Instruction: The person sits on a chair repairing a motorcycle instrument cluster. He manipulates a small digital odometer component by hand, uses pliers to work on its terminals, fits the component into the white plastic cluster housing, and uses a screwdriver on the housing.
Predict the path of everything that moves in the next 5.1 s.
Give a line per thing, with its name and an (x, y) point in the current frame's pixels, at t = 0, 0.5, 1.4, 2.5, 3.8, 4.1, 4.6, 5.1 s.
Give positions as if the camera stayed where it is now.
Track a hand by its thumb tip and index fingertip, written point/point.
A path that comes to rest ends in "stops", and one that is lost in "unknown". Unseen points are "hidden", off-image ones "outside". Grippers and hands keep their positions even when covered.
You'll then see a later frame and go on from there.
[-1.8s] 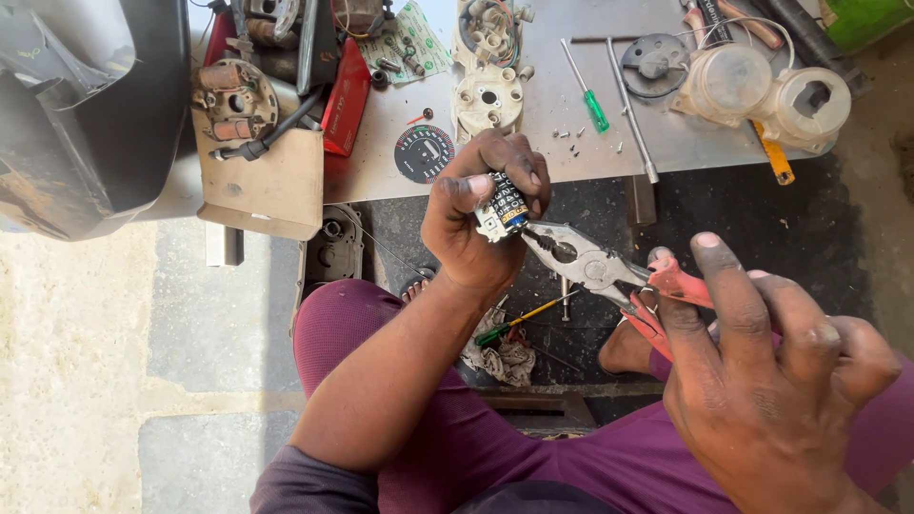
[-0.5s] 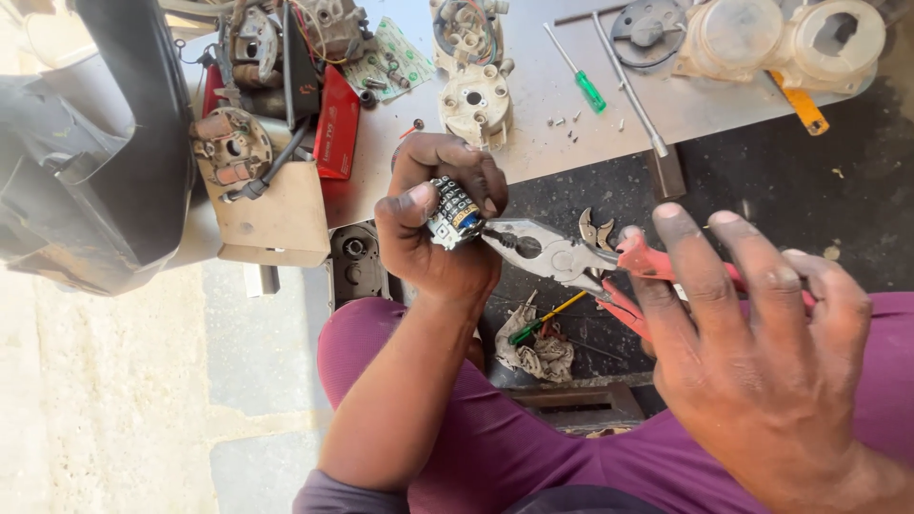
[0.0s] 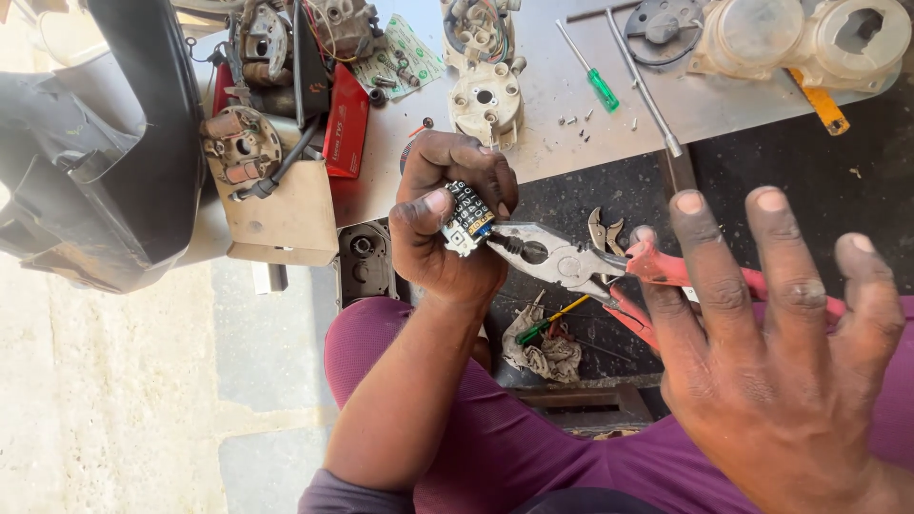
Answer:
small odometer mechanism with number wheels: (467, 217) (457, 218) (453, 207) (462, 177) (529, 233) (556, 227) (556, 252) (560, 259)
red-handled combination pliers: (607, 274) (596, 277) (591, 258) (580, 214) (688, 257) (651, 270) (647, 282) (648, 281)
left hand: (434, 197)/(478, 159) (422, 199)/(473, 174) (411, 185)/(472, 122) (431, 148)/(462, 92) (483, 192)/(564, 167) (516, 178)/(584, 173) (517, 195)/(600, 214) (548, 200)/(608, 223)
right hand: (658, 293)/(662, 245) (640, 305)/(651, 272) (644, 280)/(665, 248) (648, 248)/(653, 246) (666, 311)/(653, 263) (655, 307)/(662, 279) (658, 299)/(657, 266) (666, 296)/(663, 270)

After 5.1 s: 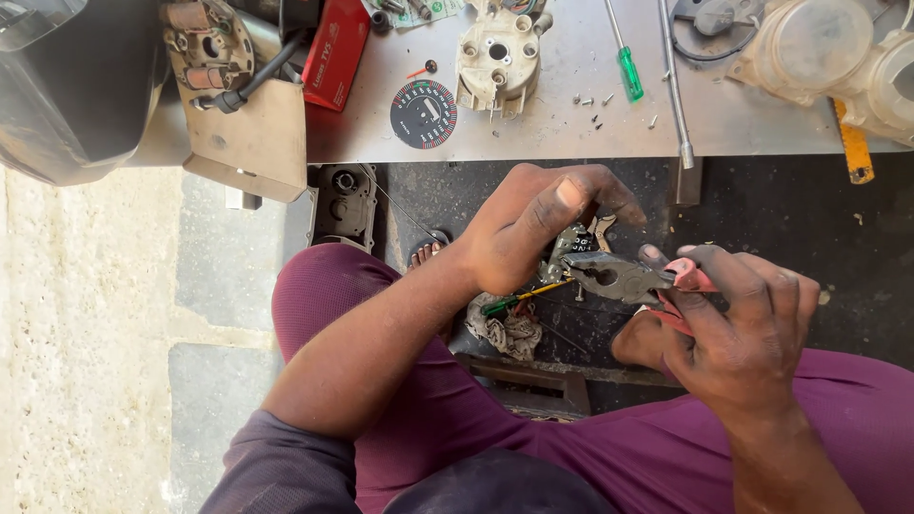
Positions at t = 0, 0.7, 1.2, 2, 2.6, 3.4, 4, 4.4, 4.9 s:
red-handled combination pliers: (650, 286) (654, 283) (664, 285) (649, 290) (687, 285) (689, 270) (706, 250) (696, 250) (694, 250)
left hand: (574, 183)/(629, 219) (593, 177)/(621, 235) (570, 172)/(640, 242) (572, 166)/(628, 234) (546, 183)/(625, 249) (550, 199)/(599, 248) (468, 149)/(583, 237) (530, 174)/(591, 237) (506, 156)/(589, 235)
right hand: (664, 305)/(670, 278) (669, 284)/(667, 268) (671, 290)/(674, 265) (652, 300)/(657, 279) (671, 302)/(678, 274) (655, 306)/(664, 260) (663, 300)/(668, 250) stops

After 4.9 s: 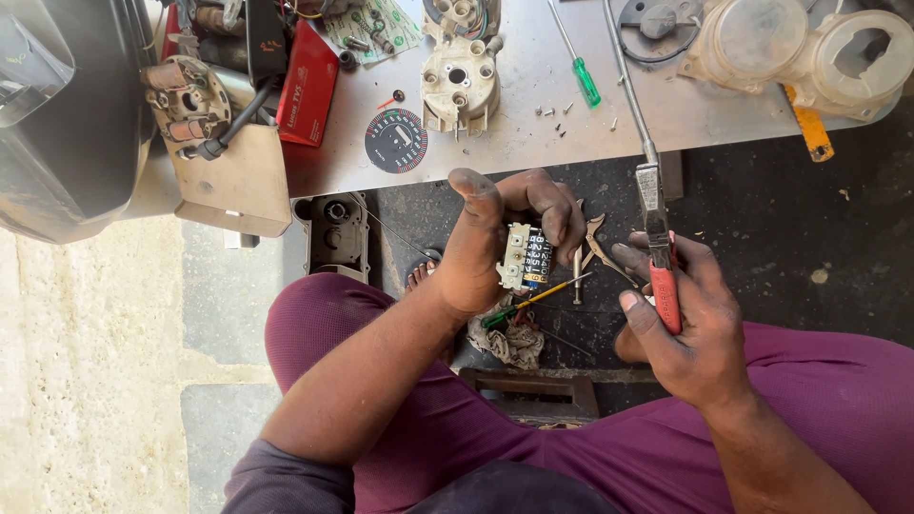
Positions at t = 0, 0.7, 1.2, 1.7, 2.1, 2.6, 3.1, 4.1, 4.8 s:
small odometer mechanism with number wheels: (526, 258) (526, 247) (538, 220) (526, 223) (543, 228) (547, 243) (550, 245) (547, 262) hidden
red-handled combination pliers: (658, 248) (658, 245) (675, 243) (651, 260) (646, 255) (639, 275) (641, 279) (645, 289) (613, 296)
left hand: (454, 179)/(546, 244) (415, 183)/(551, 245) (482, 170)/(549, 180) (502, 166)/(540, 192) (516, 175)/(576, 186) (522, 177)/(588, 226) (538, 184)/(584, 226) (558, 212)/(587, 239) (567, 241)/(590, 222)
right hand: (629, 299)/(629, 253) (630, 299)/(630, 252) (637, 308)/(627, 255) (659, 300)/(663, 249) (655, 285)/(659, 249) (669, 285)/(652, 248) (676, 290)/(664, 257) (661, 290)/(661, 276) (632, 333)/(637, 299)

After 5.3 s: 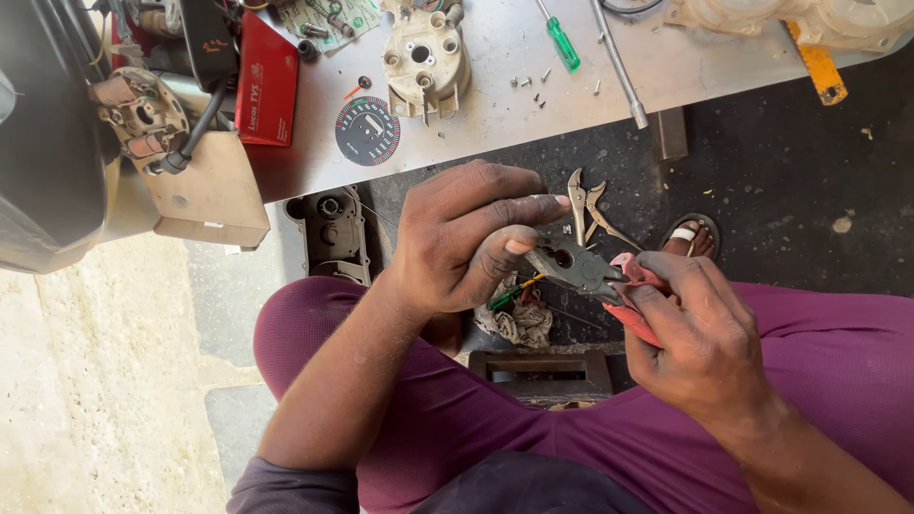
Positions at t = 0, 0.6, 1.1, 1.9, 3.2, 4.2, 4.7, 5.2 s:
small odometer mechanism with number wheels: hidden (463, 196) (445, 219) (507, 245) (513, 252) (522, 263) (510, 257) (505, 239)
red-handled combination pliers: (603, 281) (631, 268) (640, 266) (618, 275) (655, 246) (651, 237) stops
left hand: (540, 238)/(560, 201) (448, 176)/(503, 190) (377, 168)/(480, 196) (467, 170)/(540, 225) (521, 267)/(531, 226) (527, 275)/(536, 241) (507, 254)/(534, 242) (494, 239)/(518, 215)
right hand: (634, 311)/(630, 282) (641, 291)/(634, 266) (658, 288)/(658, 258) (624, 278)/(634, 249) (667, 275)/(672, 249) (662, 275)/(663, 240) stops

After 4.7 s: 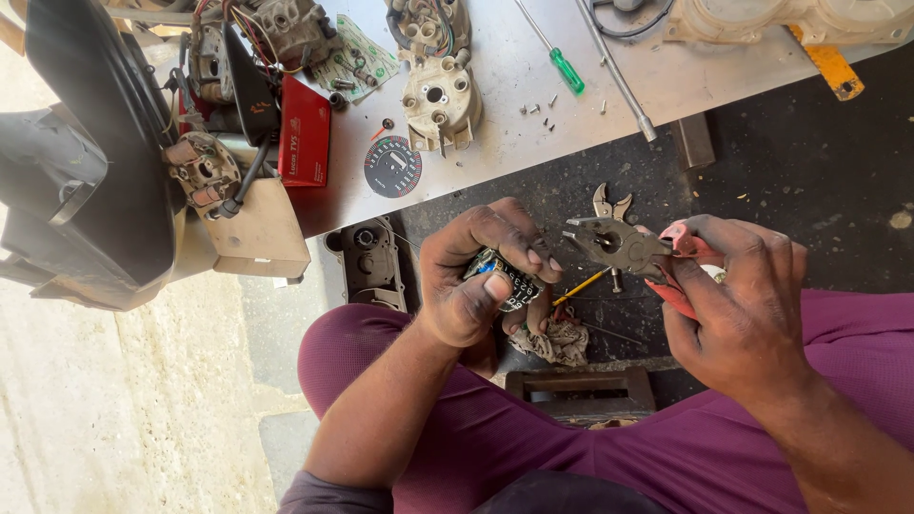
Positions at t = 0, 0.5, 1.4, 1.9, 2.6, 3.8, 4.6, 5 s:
small odometer mechanism with number wheels: (503, 280) (498, 263) (469, 207) (571, 205) (579, 157) (611, 178) (566, 195) (556, 201)
red-handled combination pliers: (650, 257) (651, 253) (588, 326) (608, 351) stops
white plastic instrument cluster housing: (436, 67) (436, 67) (436, 67) (436, 67) (419, 75) (529, 72) (600, 112) (594, 113)
left hand: (498, 277)/(526, 265) (486, 264)/(510, 241) (410, 192)/(484, 158) (570, 229)/(564, 175) (437, 129)/(381, 98) (425, 159)/(498, 115) (483, 179)/(555, 156) (478, 184)/(544, 130)
right hand: (671, 293)/(668, 265) (668, 291)/(666, 260) (620, 343)/(606, 321) (613, 256)/(625, 180) (587, 187)/(583, 115) (611, 219)/(654, 131) (577, 233)/(576, 151) (562, 241)/(569, 172)

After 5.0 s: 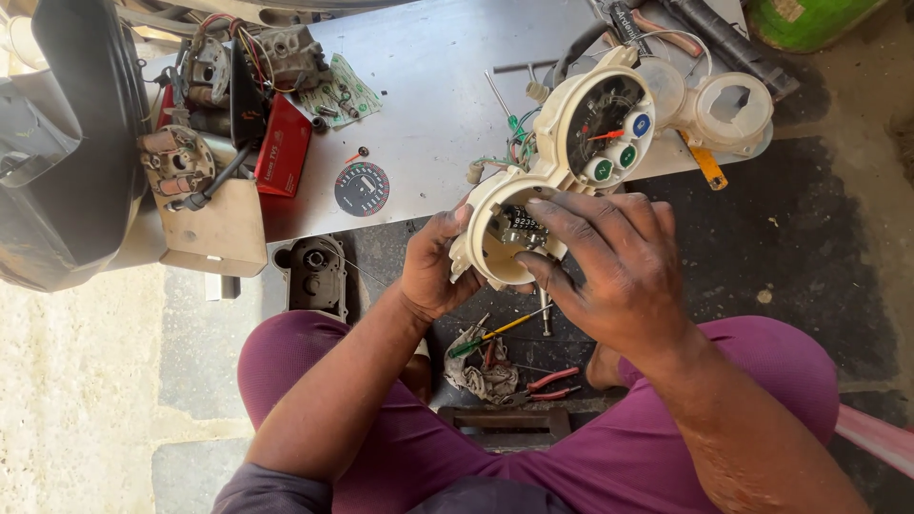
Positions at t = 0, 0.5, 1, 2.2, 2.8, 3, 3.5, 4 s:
small odometer mechanism with number wheels: (523, 227) (546, 226) (542, 226) (530, 246) (522, 244) (523, 249) hidden hidden
white plastic instrument cluster housing: (554, 171) (555, 176) (553, 182) (555, 182) (558, 186) (559, 188) (543, 170) (604, 213)
left hand: (462, 207)/(515, 179) (464, 201)/(520, 190) (469, 206)/(521, 192) (473, 226)/(520, 180) (467, 215)/(519, 190) (469, 215)/(522, 192) (494, 248)/(503, 179) (524, 334)/(468, 230)
right hand: (523, 260)/(536, 205) (549, 253)/(573, 203) (540, 248)/(568, 200) (525, 263)/(545, 219) (545, 273)/(538, 215) (524, 281)/(536, 221) (537, 273)/(562, 220) (581, 296)/(578, 210)

